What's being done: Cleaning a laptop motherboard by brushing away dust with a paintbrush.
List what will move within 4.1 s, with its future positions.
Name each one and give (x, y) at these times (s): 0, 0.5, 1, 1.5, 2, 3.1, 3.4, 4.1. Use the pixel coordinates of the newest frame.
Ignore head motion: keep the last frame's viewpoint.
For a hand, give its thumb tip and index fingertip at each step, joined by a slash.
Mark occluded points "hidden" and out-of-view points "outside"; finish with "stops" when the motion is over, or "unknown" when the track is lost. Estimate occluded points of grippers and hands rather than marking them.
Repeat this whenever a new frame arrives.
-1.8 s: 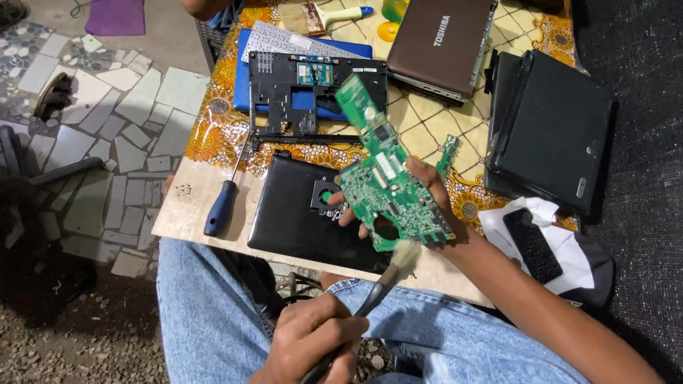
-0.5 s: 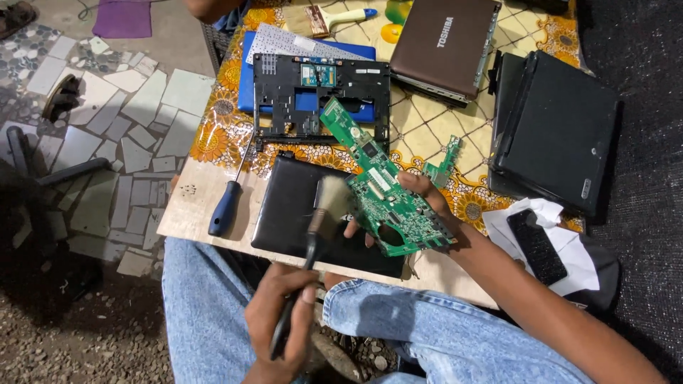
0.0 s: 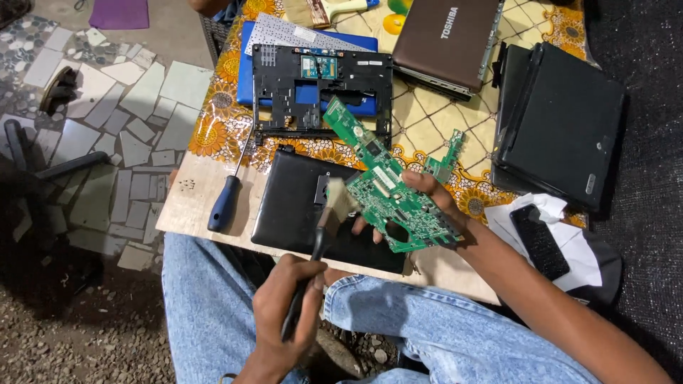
large green laptop motherboard: (392, 192) (398, 202) (390, 199) (385, 204) (385, 205) (381, 208) (380, 199) (381, 200)
paintbrush with dark handle: (318, 251) (298, 248) (310, 256) (342, 272) (331, 258) (314, 253) (358, 277) (297, 233)
left hand: (322, 281)/(328, 270) (297, 283)/(308, 263) (303, 292)/(316, 279) (332, 314)/(347, 299) (323, 298)/(339, 284) (304, 277)/(302, 254) (333, 299)/(334, 279) (301, 270)/(291, 248)
right hand: (407, 177)/(360, 182) (419, 190)/(358, 186) (405, 186)/(361, 199) (397, 193)/(355, 211) (393, 187)/(354, 203) (391, 189)/(364, 215) (394, 183)/(350, 201) (394, 180)/(348, 195)

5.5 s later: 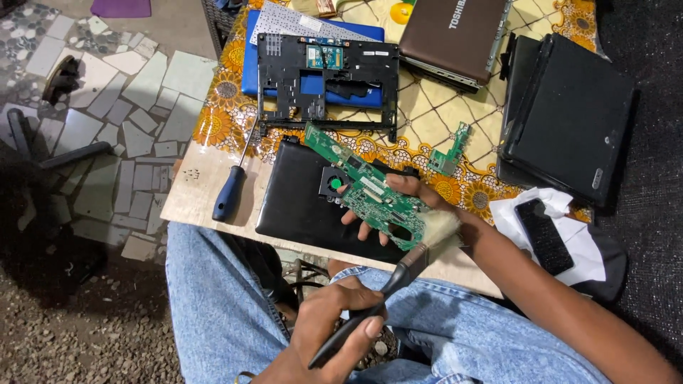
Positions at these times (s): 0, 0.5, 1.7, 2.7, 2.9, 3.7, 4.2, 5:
paintbrush with dark handle: (391, 286) (358, 269) (331, 250) (319, 241) (388, 296) (332, 256) (295, 236) (367, 280)
left hand: (378, 325)/(381, 308) (348, 307)/(348, 286) (329, 293)/(325, 276) (322, 287)/(314, 266) (367, 332)/(371, 320) (323, 292)/(322, 274) (302, 275)/(290, 256) (347, 320)/(350, 301)
right hand: (392, 178)/(349, 194) (394, 181)/(351, 197) (392, 179)/(351, 198) (389, 183)/(351, 198) (390, 185)/(348, 198) (390, 181)/(352, 206) (388, 182)/(349, 196) (396, 189)/(353, 208)

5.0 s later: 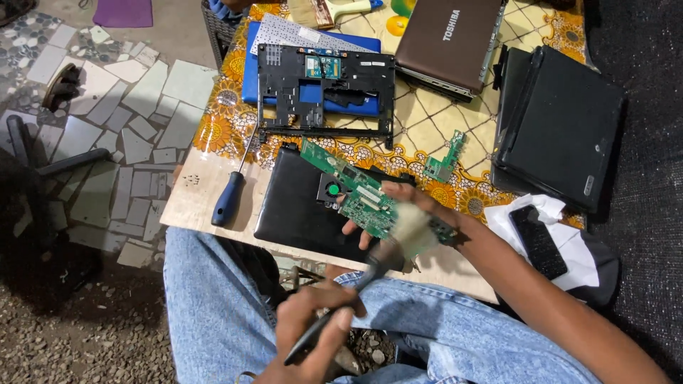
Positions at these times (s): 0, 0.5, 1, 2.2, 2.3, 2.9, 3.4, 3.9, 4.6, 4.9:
large green laptop motherboard: (377, 204) (381, 197) (394, 198) (404, 218) (403, 218) (404, 222) (397, 216) (387, 219) (395, 217) (390, 220)
paintbrush with dark handle: (366, 277) (361, 271) (340, 256) (345, 255) (306, 234) (252, 228) (221, 242) (233, 245) (245, 225) (354, 277)
left hand: (347, 316)/(350, 298) (347, 310)/(365, 301) (338, 305)/(347, 287) (332, 295)/(347, 283) (312, 283)/(325, 263) (239, 273)/(242, 238) (183, 279)/(199, 243) (213, 257)/(225, 232) (239, 255)/(232, 225) (343, 311)/(347, 288)
right hand: (395, 190)/(353, 209) (397, 173)/(348, 184) (396, 168)/(352, 178) (413, 192)/(349, 209) (414, 192)/(350, 210) (414, 198)/(348, 221) (395, 240)/(359, 199) (385, 253)/(363, 186) (401, 194)/(349, 205) (394, 188)/(343, 212)

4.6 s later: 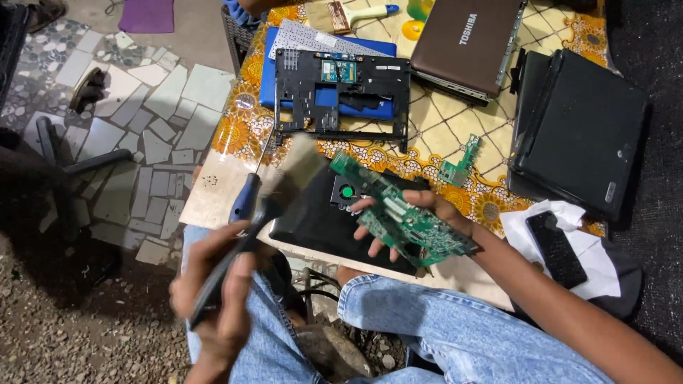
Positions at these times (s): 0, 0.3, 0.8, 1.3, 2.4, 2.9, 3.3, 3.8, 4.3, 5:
large green laptop motherboard: (403, 219) (398, 222) (395, 224) (391, 222) (392, 215) (407, 185) (362, 223) (353, 208) (352, 220) (360, 226)
paintbrush with dark handle: (254, 226) (362, 278) (344, 260) (365, 270) (411, 306) (317, 245) (286, 218) (282, 227) (273, 222) (279, 224)
left hand: (248, 255)/(241, 226) (350, 312)/(354, 289) (344, 307)/(340, 277) (368, 312)/(367, 297) (396, 343)/(406, 336) (331, 290)/(322, 258) (330, 247)/(303, 215) (317, 250)/(290, 232) (304, 248)/(281, 228) (305, 248)/(284, 229)
right hand: (409, 195)/(357, 207) (401, 190)/(351, 213) (396, 190)/(351, 214) (416, 197)/(352, 205) (400, 184)/(349, 206) (408, 154)/(364, 164) (380, 198)/(368, 176) (390, 192)/(382, 173) (386, 213)/(366, 188) (378, 222)/(369, 218)

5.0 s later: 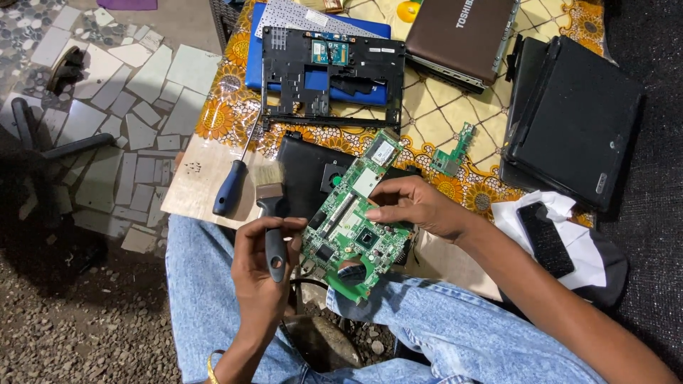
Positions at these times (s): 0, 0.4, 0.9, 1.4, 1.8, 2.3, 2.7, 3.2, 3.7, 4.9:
large green laptop motherboard: (355, 221) (358, 201) (360, 193) (363, 184) (367, 178) (366, 183) (361, 184) stops
paintbrush with dark handle: (272, 219) (251, 228) (282, 266) (284, 249) (291, 260) (340, 247) (327, 243) (344, 263) (345, 265) (327, 243)
left hand: (299, 244)/(278, 223) (233, 249)/(249, 240) (261, 271)/(273, 255) (279, 273)/(280, 261) (275, 275)/(283, 268) (326, 265)/(334, 253) (318, 266)/(323, 254) (323, 276)/(330, 270) (323, 279)/(332, 270) (321, 279)/(325, 264)
right hand: (374, 218)/(365, 213) (381, 204)/(378, 191) (382, 201)/(386, 193) (387, 190)/(389, 183) (394, 184)/(396, 175) (392, 186)/(399, 193) (390, 188)/(416, 189) (389, 186)/(401, 189) (389, 185)/(404, 189) (388, 187)/(383, 183)

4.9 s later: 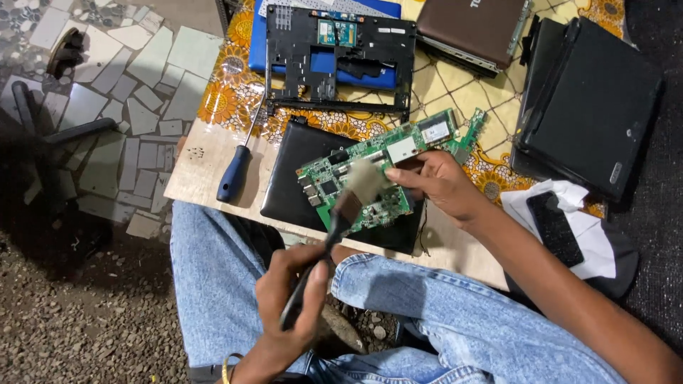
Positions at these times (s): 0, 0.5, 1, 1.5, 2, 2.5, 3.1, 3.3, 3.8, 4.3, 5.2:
large green laptop motherboard: (364, 178) (368, 180) (375, 181) (372, 177) (396, 154) (396, 145) (364, 41) (349, 51) (347, 161) (332, 183) (332, 183)
paintbrush with dark handle: (332, 237) (369, 255) (331, 239) (348, 250) (247, 246) (190, 169) (188, 176) (185, 173) (170, 178) (171, 183) (185, 180)
small L-shaped green circuit board: (467, 135) (467, 135) (467, 135) (467, 135) (467, 135) (467, 135) (467, 135) (467, 135) (467, 135) (467, 135) (474, 113)
left hand: (326, 274)/(330, 258) (360, 289)/(367, 273) (337, 267)/(338, 257) (341, 292)/(349, 282) (259, 247)/(264, 234) (197, 189)/(195, 171) (200, 201)/(190, 179) (196, 202)/(186, 181) (175, 203)/(168, 187) (177, 207)/(167, 190) (191, 213)/(174, 190)
right hand: (395, 178)/(390, 174) (398, 179)/(403, 179) (395, 180)/(395, 181) (396, 179)/(396, 179) (421, 156)/(419, 149) (422, 140)/(443, 138) (390, 31)/(408, 31) (380, 45)/(381, 51) (373, 146)/(377, 151) (403, 145)/(405, 158) (471, 114)/(472, 110)

